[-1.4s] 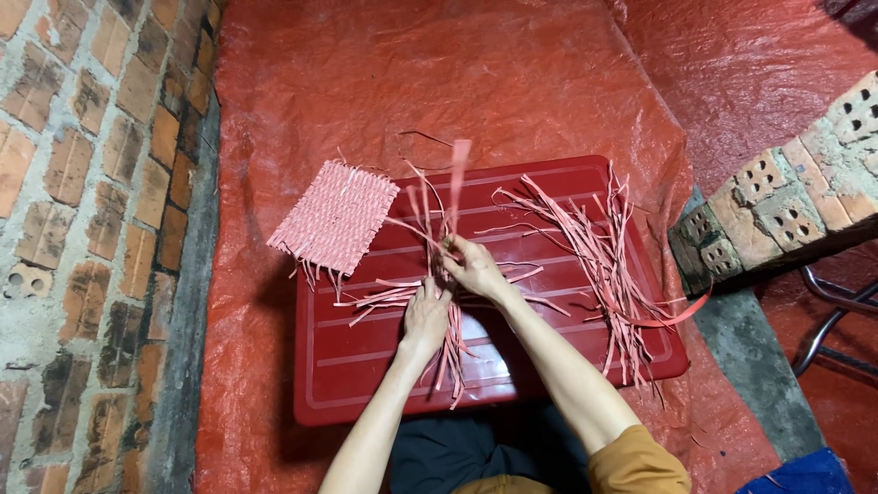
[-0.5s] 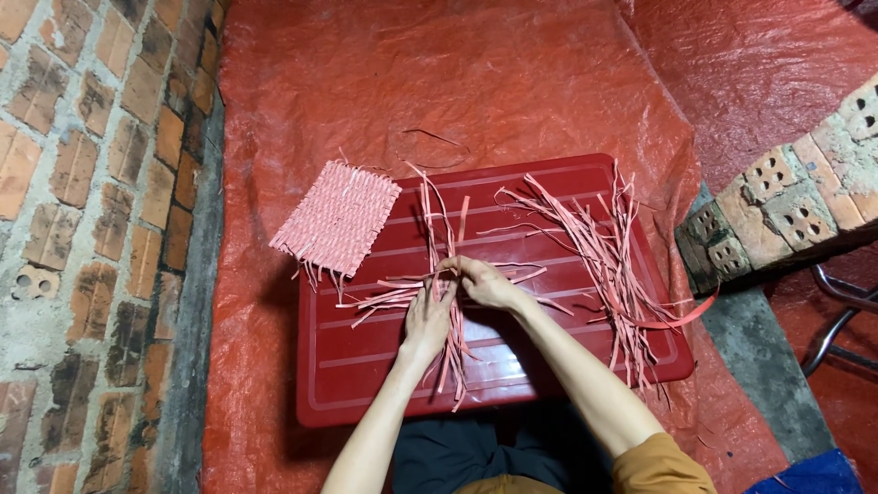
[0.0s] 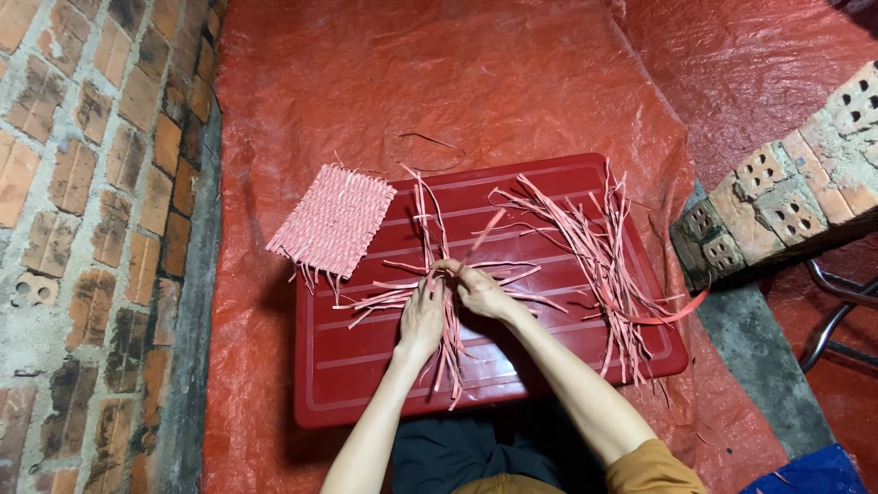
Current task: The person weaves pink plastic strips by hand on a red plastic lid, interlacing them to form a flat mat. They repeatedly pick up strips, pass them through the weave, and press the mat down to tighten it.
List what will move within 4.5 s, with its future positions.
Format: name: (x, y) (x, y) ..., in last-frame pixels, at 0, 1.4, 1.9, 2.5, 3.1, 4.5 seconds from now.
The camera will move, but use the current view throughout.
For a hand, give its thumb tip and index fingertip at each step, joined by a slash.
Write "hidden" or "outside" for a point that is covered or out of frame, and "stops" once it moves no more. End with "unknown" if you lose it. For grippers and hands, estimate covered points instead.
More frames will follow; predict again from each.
right hand: (459, 286)/(426, 265) (455, 288)/(434, 246) (452, 272)/(433, 263) (453, 270)/(437, 265) (449, 267)/(436, 268) (440, 261)/(446, 259)

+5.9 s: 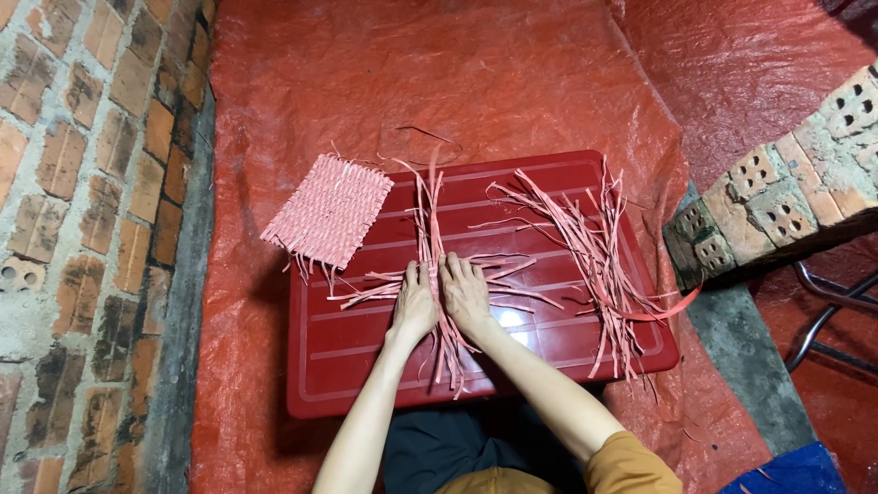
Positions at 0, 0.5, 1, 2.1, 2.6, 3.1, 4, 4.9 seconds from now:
left hand: (430, 303)/(423, 264) (427, 302)/(421, 266) (427, 299)/(422, 266) (424, 311)/(422, 282) (425, 316)/(421, 287) (425, 314)/(423, 285) (431, 308)/(428, 278) (412, 303)/(415, 270)
right hand: (448, 283)/(440, 257) (446, 283)/(438, 259) (447, 283)/(438, 263) (456, 304)/(438, 276) (454, 313)/(439, 285) (452, 313)/(437, 283) (463, 297)/(441, 257) (481, 284)/(460, 249)

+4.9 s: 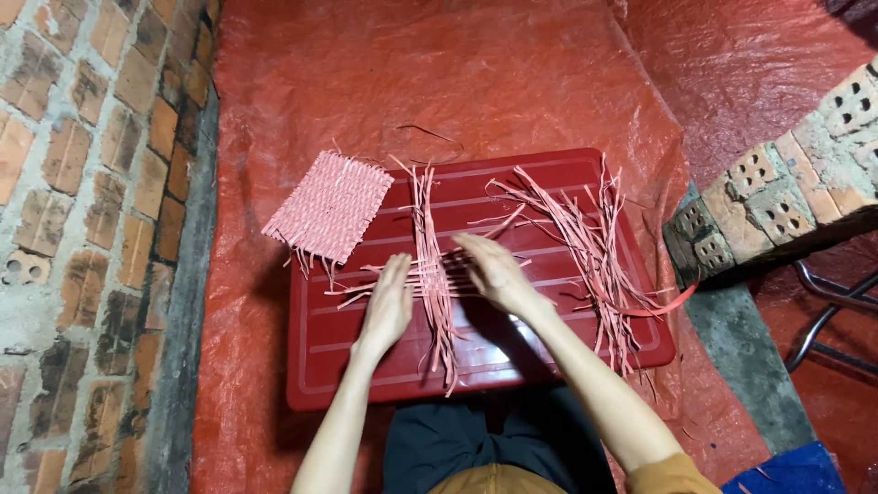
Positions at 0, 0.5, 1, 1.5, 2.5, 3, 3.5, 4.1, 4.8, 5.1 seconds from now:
single pink plastic strip: hidden hidden hidden hidden hidden hidden (633, 258) (655, 247) (712, 234) (742, 226)
left hand: (407, 292)/(410, 260) (377, 351)/(380, 340) (398, 410)/(400, 400) (419, 428)/(424, 425) (424, 425)/(428, 421) (427, 426)/(431, 420) (429, 427)/(433, 422) (427, 423)/(432, 420) (427, 423)/(432, 418) (401, 439)/(399, 420)
right hand: (474, 273)/(454, 239) (627, 295)/(618, 283) (599, 294)/(610, 287) (664, 265)/(663, 265) (620, 245)/(616, 244) (615, 273)/(632, 273) (639, 266)/(637, 262) (660, 246)/(664, 230) (679, 249)/(688, 241) (718, 262)/(718, 257)

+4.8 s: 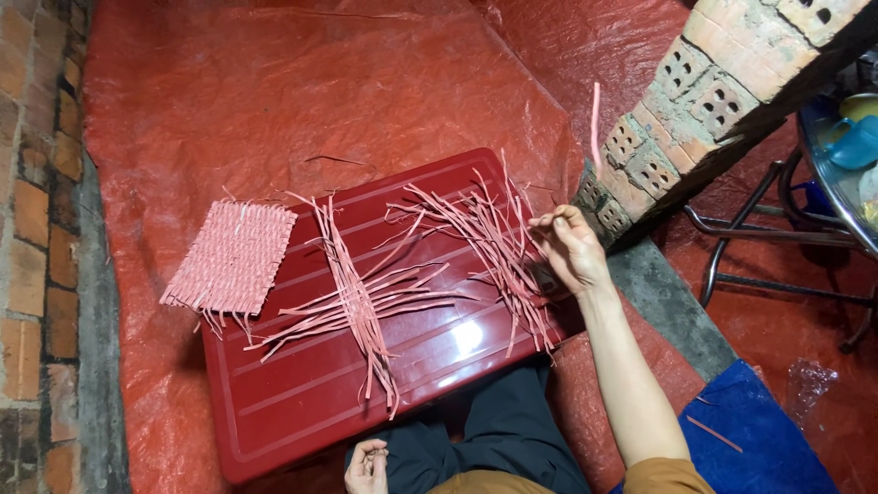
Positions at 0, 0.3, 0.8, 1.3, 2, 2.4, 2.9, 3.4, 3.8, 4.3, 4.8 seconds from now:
single pink plastic strip: (573, 203) (582, 192) (400, 370) (331, 460) outside hidden hidden hidden hidden hidden hidden
left hand: (380, 450)/(383, 442) (358, 474)/(353, 455) (404, 392)/(398, 362) (300, 457)/(299, 453) outside (335, 343)/(329, 321) (341, 322)/(337, 299) (345, 325)/(337, 299) (347, 325)/(337, 298) stops
right hand: (552, 223)/(556, 214) (573, 228)/(572, 223) (466, 387)/(457, 386) (374, 467)/(365, 470) outside (365, 320)/(352, 302) (377, 307)/(361, 286) (375, 310)/(358, 286) (375, 316)/(356, 288) (373, 317)/(354, 294) (378, 307)/(358, 291)

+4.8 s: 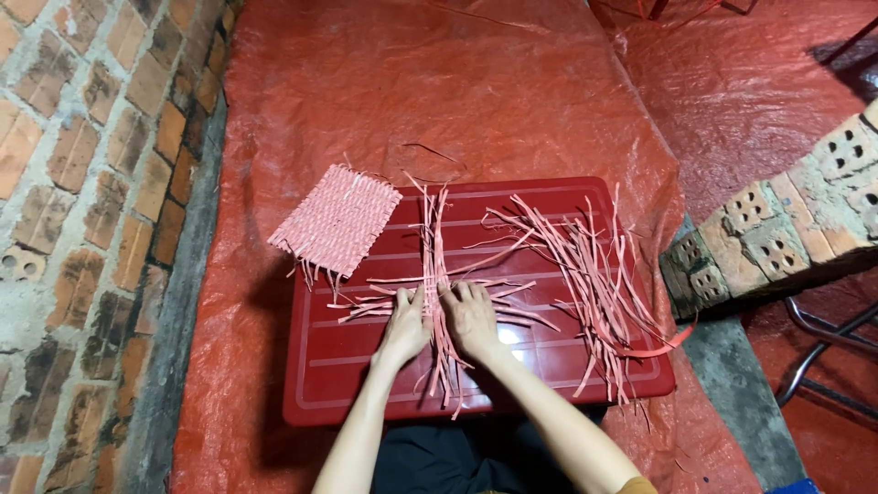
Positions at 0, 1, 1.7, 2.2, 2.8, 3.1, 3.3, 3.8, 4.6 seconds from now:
right hand: (455, 308)/(440, 287) (463, 311)/(447, 299) (461, 307)/(444, 296) (459, 309)/(444, 273) (455, 302)/(442, 269) (454, 303)/(444, 272) (453, 305)/(444, 275) (449, 307)/(445, 278) (455, 309)/(446, 283)

